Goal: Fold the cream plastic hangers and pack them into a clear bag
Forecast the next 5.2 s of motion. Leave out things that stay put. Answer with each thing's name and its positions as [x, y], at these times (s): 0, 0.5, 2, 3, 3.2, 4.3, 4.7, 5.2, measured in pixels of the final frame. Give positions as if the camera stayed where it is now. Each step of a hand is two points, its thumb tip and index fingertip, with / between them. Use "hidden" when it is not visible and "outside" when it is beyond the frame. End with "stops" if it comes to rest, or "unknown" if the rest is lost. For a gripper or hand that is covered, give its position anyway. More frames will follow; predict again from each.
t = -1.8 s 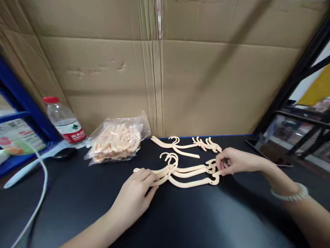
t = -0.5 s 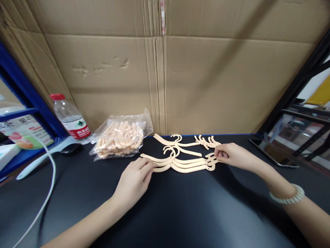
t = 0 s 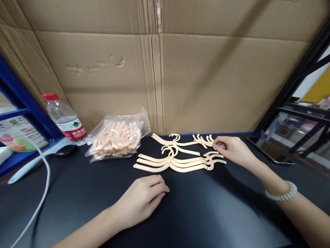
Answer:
cream plastic hanger: [174, 145] [174, 145] [185, 120] [161, 172] [161, 171] [160, 169] stops
small cream hanger end piece: hidden hidden hidden hidden hidden [213, 139] [199, 139] [201, 151]
left hand: [162, 191]/[171, 194] [162, 191]/[170, 194] [162, 184]/[168, 173] [158, 171]/[159, 171] [156, 169]/[158, 170] [152, 168]/[153, 168] [152, 167]/[153, 167] [151, 167]/[150, 168]
right hand: [214, 145]/[214, 148] [210, 147]/[209, 150] [211, 141]/[214, 142] [216, 137]/[216, 138] [216, 142]/[214, 142] [219, 135]/[220, 136] [204, 151]/[204, 150] [196, 162]/[197, 160]

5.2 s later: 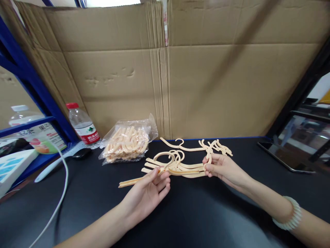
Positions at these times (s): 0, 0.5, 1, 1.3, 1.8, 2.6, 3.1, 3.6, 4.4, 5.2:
cream plastic hanger: [166, 171] [164, 172] [165, 173] [164, 172] [163, 171] [161, 164] [179, 166] [178, 176] [177, 183] [180, 174]
small cream hanger end piece: [209, 155] [207, 158] [204, 157] [205, 157] [208, 157] [217, 149] [231, 147] [228, 155] [227, 166] [226, 174]
left hand: [159, 170]/[159, 171] [159, 171]/[158, 172] [160, 171]/[160, 172] [159, 171]/[159, 173] [159, 169]/[157, 172] [153, 165]/[158, 167] [167, 181]/[167, 181] [174, 188]/[180, 184] [168, 189]/[174, 192] [161, 181]/[165, 185]
right hand: [204, 167]/[205, 164] [203, 167]/[205, 170] [202, 168]/[204, 170] [201, 168]/[204, 169] [201, 168]/[204, 169] [215, 150]/[215, 151] [231, 142]/[235, 143] [228, 151]/[232, 151] [228, 162]/[231, 161] [229, 172]/[230, 173]

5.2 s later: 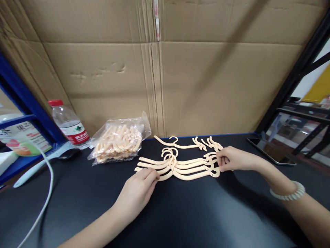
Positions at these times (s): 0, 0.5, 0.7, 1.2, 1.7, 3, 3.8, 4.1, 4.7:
cream plastic hanger: [173, 145] [173, 145] [173, 145] [173, 145] [173, 145] [168, 153] [169, 148] stops
small cream hanger end piece: hidden hidden hidden hidden hidden hidden [219, 145] [214, 144] [209, 137]
left hand: [154, 180]/[158, 184] [153, 181]/[159, 178] [155, 185]/[162, 181] [161, 198]/[169, 195] [161, 197]/[169, 197] [163, 175]/[162, 172] [150, 170]/[153, 163] stops
right hand: [221, 168]/[221, 169] [218, 163]/[220, 163] [217, 162]/[219, 162] [210, 152]/[211, 153] [196, 150]/[191, 148] [203, 153]/[198, 155] [219, 143]/[224, 146] [214, 145]/[218, 147] [215, 140]/[217, 142]

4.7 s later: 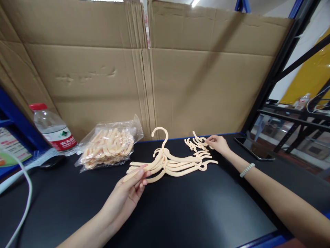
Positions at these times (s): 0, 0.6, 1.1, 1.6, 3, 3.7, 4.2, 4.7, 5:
cream plastic hanger: [162, 150] [161, 150] [160, 151] [160, 150] [162, 152] [161, 152] [164, 158] [159, 151] [154, 148]
small cream hanger end piece: [200, 138] [208, 132] [199, 143] [202, 141] [195, 150] [197, 144] [196, 148] [200, 144] [199, 141]
left hand: [143, 172]/[146, 166] [142, 171]/[145, 164] [142, 170]/[145, 164] [141, 171]/[144, 164] [141, 172]/[143, 165] [140, 171]/[143, 165] [143, 173]/[141, 167] [137, 170]/[140, 164] [133, 168]/[137, 162]
right hand: [206, 141]/[207, 143] [204, 137]/[206, 140] [195, 148]/[197, 152] [195, 148]/[196, 149] [194, 153]/[197, 156] [195, 153]/[197, 153] [195, 156]/[199, 157] [194, 155]/[200, 153] [191, 151]/[193, 150]

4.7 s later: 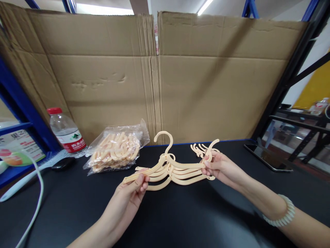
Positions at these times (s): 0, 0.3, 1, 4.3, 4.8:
cream plastic hanger: [166, 156] [161, 154] [173, 160] [176, 170] [176, 170]
small cream hanger end piece: [209, 152] [208, 149] [222, 149] [210, 160] [210, 160]
left hand: [144, 176]/[147, 170] [140, 173]/[144, 167] [140, 166]/[137, 163] unknown
right hand: [203, 163]/[209, 161] [200, 159]/[201, 157] [224, 145]/[229, 145] [218, 161]/[224, 164] [219, 150]/[223, 154]

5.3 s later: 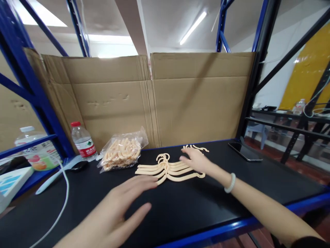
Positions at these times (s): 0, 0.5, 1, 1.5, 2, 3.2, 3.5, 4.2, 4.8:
cream plastic hanger: [167, 176] [167, 176] [167, 176] [167, 176] [167, 176] [168, 168] [170, 168] [174, 162] [176, 160]
small cream hanger end piece: [203, 174] [203, 174] [203, 174] [203, 174] [203, 174] [198, 164] [201, 165] stops
small cream hanger end piece: hidden hidden hidden [203, 148] [204, 144] [146, 170] [146, 170] [144, 169] [143, 166]
right hand: [183, 158]/[182, 152] [174, 175]/[174, 160] [201, 146]/[197, 143] [207, 148]/[204, 148] [206, 145]/[207, 147] [178, 171]/[179, 172] [180, 172]/[182, 172] [179, 163]/[180, 164] [182, 161]/[181, 161]

